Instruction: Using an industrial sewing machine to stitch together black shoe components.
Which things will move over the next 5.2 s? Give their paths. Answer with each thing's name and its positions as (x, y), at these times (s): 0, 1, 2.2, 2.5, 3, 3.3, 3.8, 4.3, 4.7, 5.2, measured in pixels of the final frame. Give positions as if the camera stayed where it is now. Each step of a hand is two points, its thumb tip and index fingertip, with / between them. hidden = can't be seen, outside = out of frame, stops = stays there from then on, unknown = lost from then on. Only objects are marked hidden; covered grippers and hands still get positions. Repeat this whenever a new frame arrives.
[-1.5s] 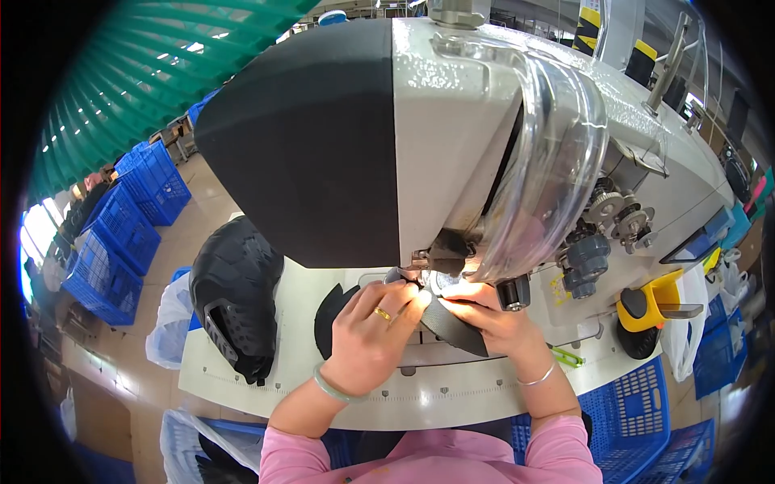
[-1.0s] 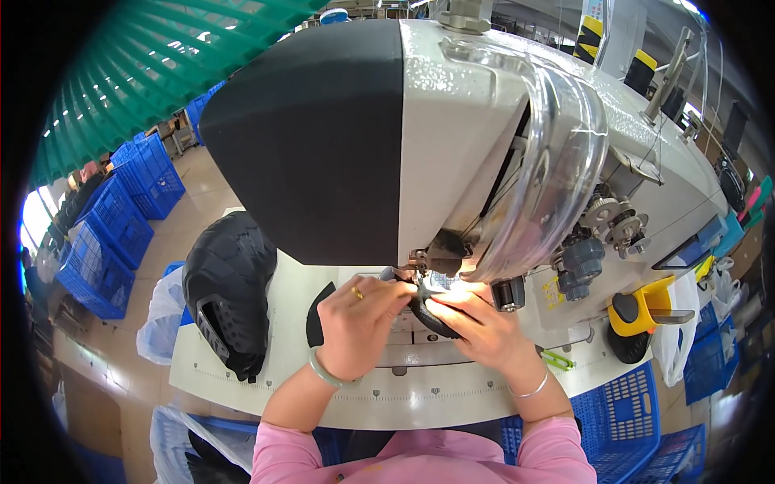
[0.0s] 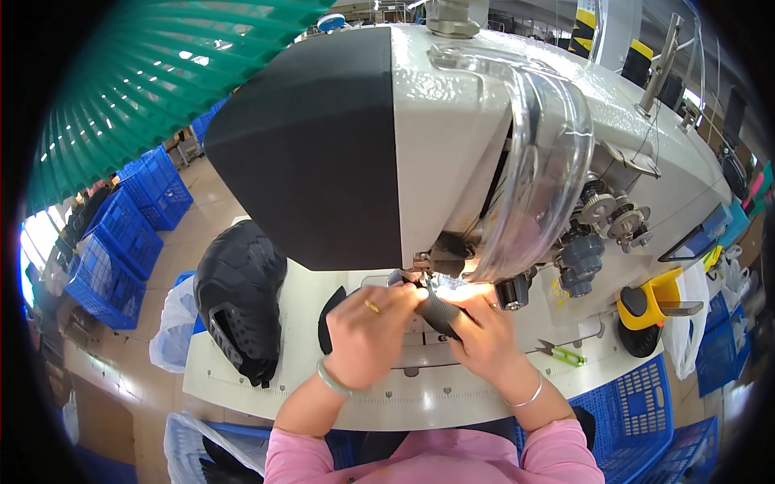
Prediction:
left hand: (406, 311)/(418, 290) (407, 324)/(426, 302) (411, 320)/(422, 300) (413, 334)/(425, 309) (412, 326)/(423, 303) (409, 316)/(419, 301) stops
right hand: (449, 329)/(436, 299) (449, 332)/(438, 314) (443, 340)/(419, 324) (458, 346)/(424, 338) (458, 338)/(422, 328) stops

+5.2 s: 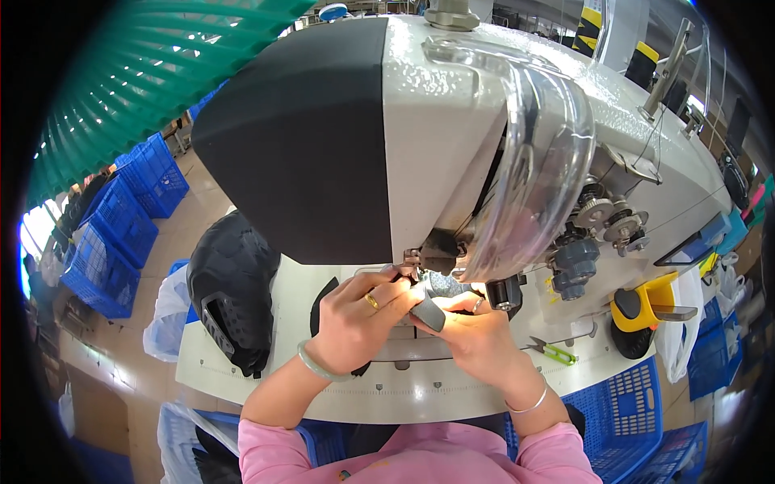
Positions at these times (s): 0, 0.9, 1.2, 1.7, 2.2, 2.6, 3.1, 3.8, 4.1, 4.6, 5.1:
black shoe upper with toe strip: (436, 302) (440, 294) (440, 294) (441, 293) (443, 309) (445, 310) (449, 304) (462, 303) (468, 300) (474, 299) (450, 297)
left hand: (400, 308)/(414, 294) (399, 308)/(415, 289) (399, 302)/(412, 289) (391, 308)/(413, 289) (399, 307)/(410, 292) (394, 310)/(413, 293) (401, 309)/(408, 292) (399, 302)/(407, 293) (396, 303)/(407, 292) (395, 295)/(405, 283) (397, 292)/(407, 279)
right hand: (446, 331)/(415, 319) (448, 329)/(429, 323) (446, 326)/(425, 321) (437, 324)/(428, 319) (447, 313)/(460, 311) (445, 304)/(456, 305) (439, 306)/(441, 276) (435, 313)/(440, 277) (433, 311)/(439, 273) (428, 306)/(438, 270) (435, 291)/(451, 305)

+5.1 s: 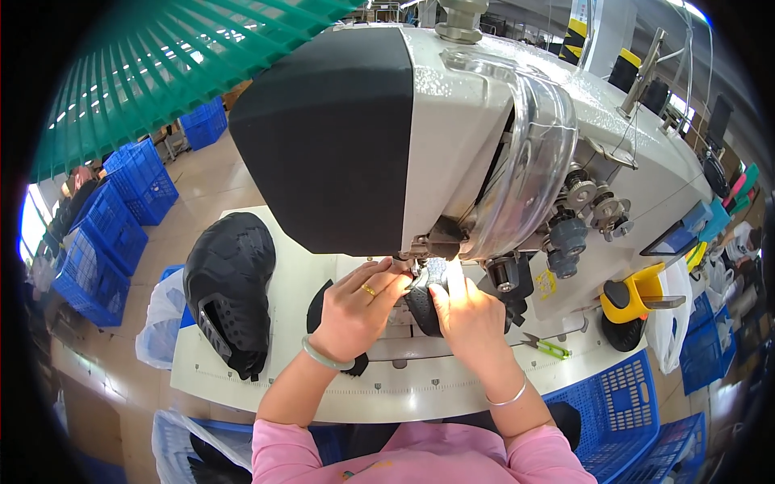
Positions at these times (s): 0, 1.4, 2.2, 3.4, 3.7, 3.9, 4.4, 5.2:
black shoe upper with toe strip: (446, 293) (432, 273) hidden (415, 384) (418, 383) (420, 379) (417, 380) (231, 280)
left hand: (394, 289)/(404, 276) (388, 254)/(389, 249) (392, 246)/(396, 231) (418, 340)/(422, 357) (423, 348)/(430, 351) (412, 362)/(427, 347) (414, 355)/(417, 348) (185, 263)/(179, 253)
right hand: (430, 288)/(446, 302) (448, 303)/(436, 270) (453, 286)/(446, 263) (436, 345)/(415, 353) (440, 335)/(430, 355) (432, 333)/(435, 354) (426, 336)/(422, 349) (488, 360)/(476, 353)

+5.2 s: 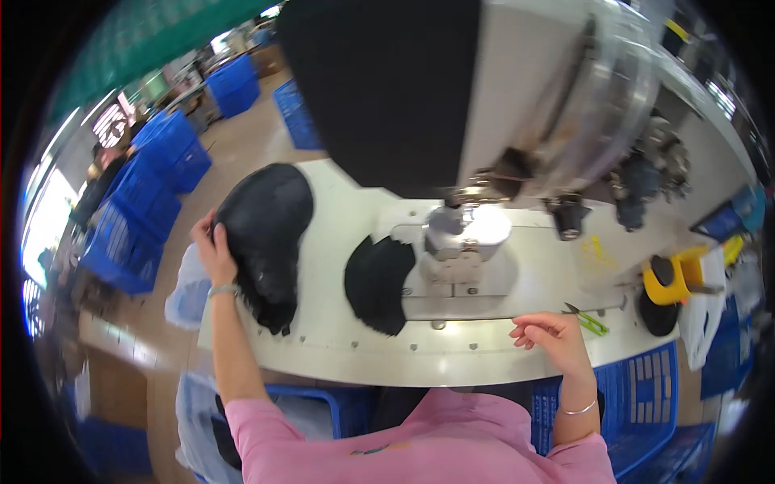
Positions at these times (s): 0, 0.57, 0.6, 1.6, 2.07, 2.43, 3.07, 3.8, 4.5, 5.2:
black shoe upper: (659, 315) (656, 312) (655, 312) (526, 290) (475, 265) (480, 272) (483, 262) (483, 262) (503, 245) (506, 252)
curved black toe strip: (375, 283) (375, 283) (375, 283) (378, 281) (429, 267) (431, 269) (429, 266) (419, 286) (423, 285) (417, 305)
left hand: (216, 225)/(210, 215) (252, 227)/(246, 202) (260, 229)/(255, 204) (393, 265)/(399, 233) (424, 280)/(439, 251) (441, 280)/(453, 253) (447, 270)/(456, 246) (440, 274)/(452, 254) (441, 262)/(449, 241) (443, 261)/(447, 244)
right hand: (526, 327)/(514, 319) (673, 322)/(683, 305) (672, 322)/(680, 304) (544, 297)/(527, 282) (506, 291)/(481, 270) (516, 294)/(485, 273) (526, 284)/(487, 263) (527, 279)/(490, 265) (480, 300)/(473, 267) (477, 276)/(474, 250)

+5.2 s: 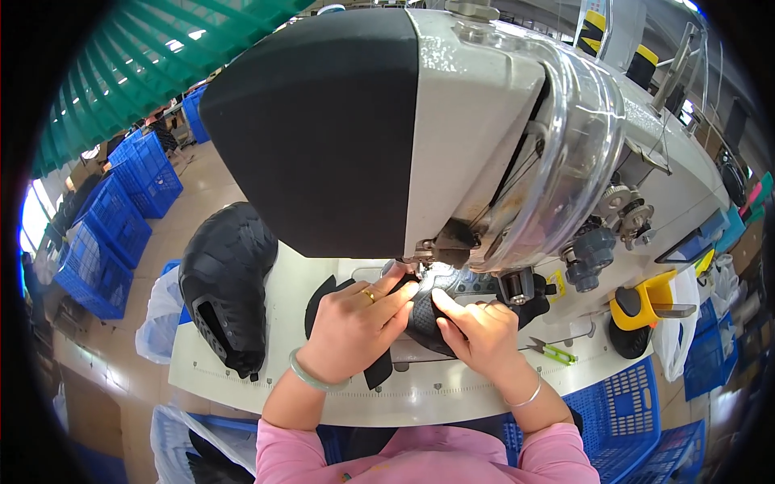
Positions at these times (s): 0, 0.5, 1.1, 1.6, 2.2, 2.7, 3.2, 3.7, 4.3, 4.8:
black shoe upper: (466, 302) (466, 301) (452, 301) (450, 293) (446, 299) (444, 287) (448, 282) (448, 288) (446, 282) (440, 285)
curved black toe strip: (380, 351) (387, 353) (411, 342) (429, 336) (431, 292) (442, 335) (449, 320) (446, 309) (443, 316) (427, 311)
left hand: (405, 308)/(408, 291) (410, 308)/(408, 287) (368, 321)/(408, 299) (378, 324)/(415, 297) (398, 302)/(407, 284) (398, 318)/(413, 302) (398, 309)/(420, 287) (399, 304)/(412, 286) (398, 311)/(413, 287) (395, 305)/(404, 279)
right hand: (441, 319)/(437, 295) (440, 315)/(437, 293) (449, 298)/(456, 297) (452, 295)/(450, 277) (453, 324)/(432, 306) (457, 336)/(441, 319) (446, 318)/(442, 302) (452, 313)/(429, 309) (444, 321)/(434, 297) (444, 325)/(432, 301)

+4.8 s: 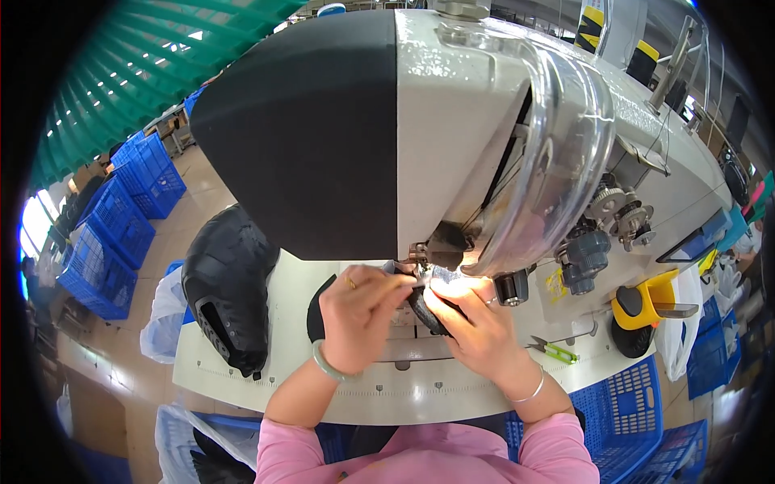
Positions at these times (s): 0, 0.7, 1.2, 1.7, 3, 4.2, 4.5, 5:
black shoe upper: (441, 284) (446, 285) (443, 280) (449, 303) (441, 284) (448, 293) (452, 298) (452, 299)
left hand: (395, 304)/(405, 279) (401, 317)/(414, 293) (405, 295)/(409, 279) (400, 319)/(418, 295) (413, 288)/(412, 275) (402, 311)/(419, 287) (400, 305)/(411, 288) (397, 307)/(408, 294)
right hand: (444, 324)/(432, 300) (445, 325)/(429, 301) (428, 319)/(427, 298) (442, 341)/(429, 317) (417, 327)/(420, 303) (437, 333)/(435, 315) (425, 323)/(428, 303) (428, 334)/(425, 313)

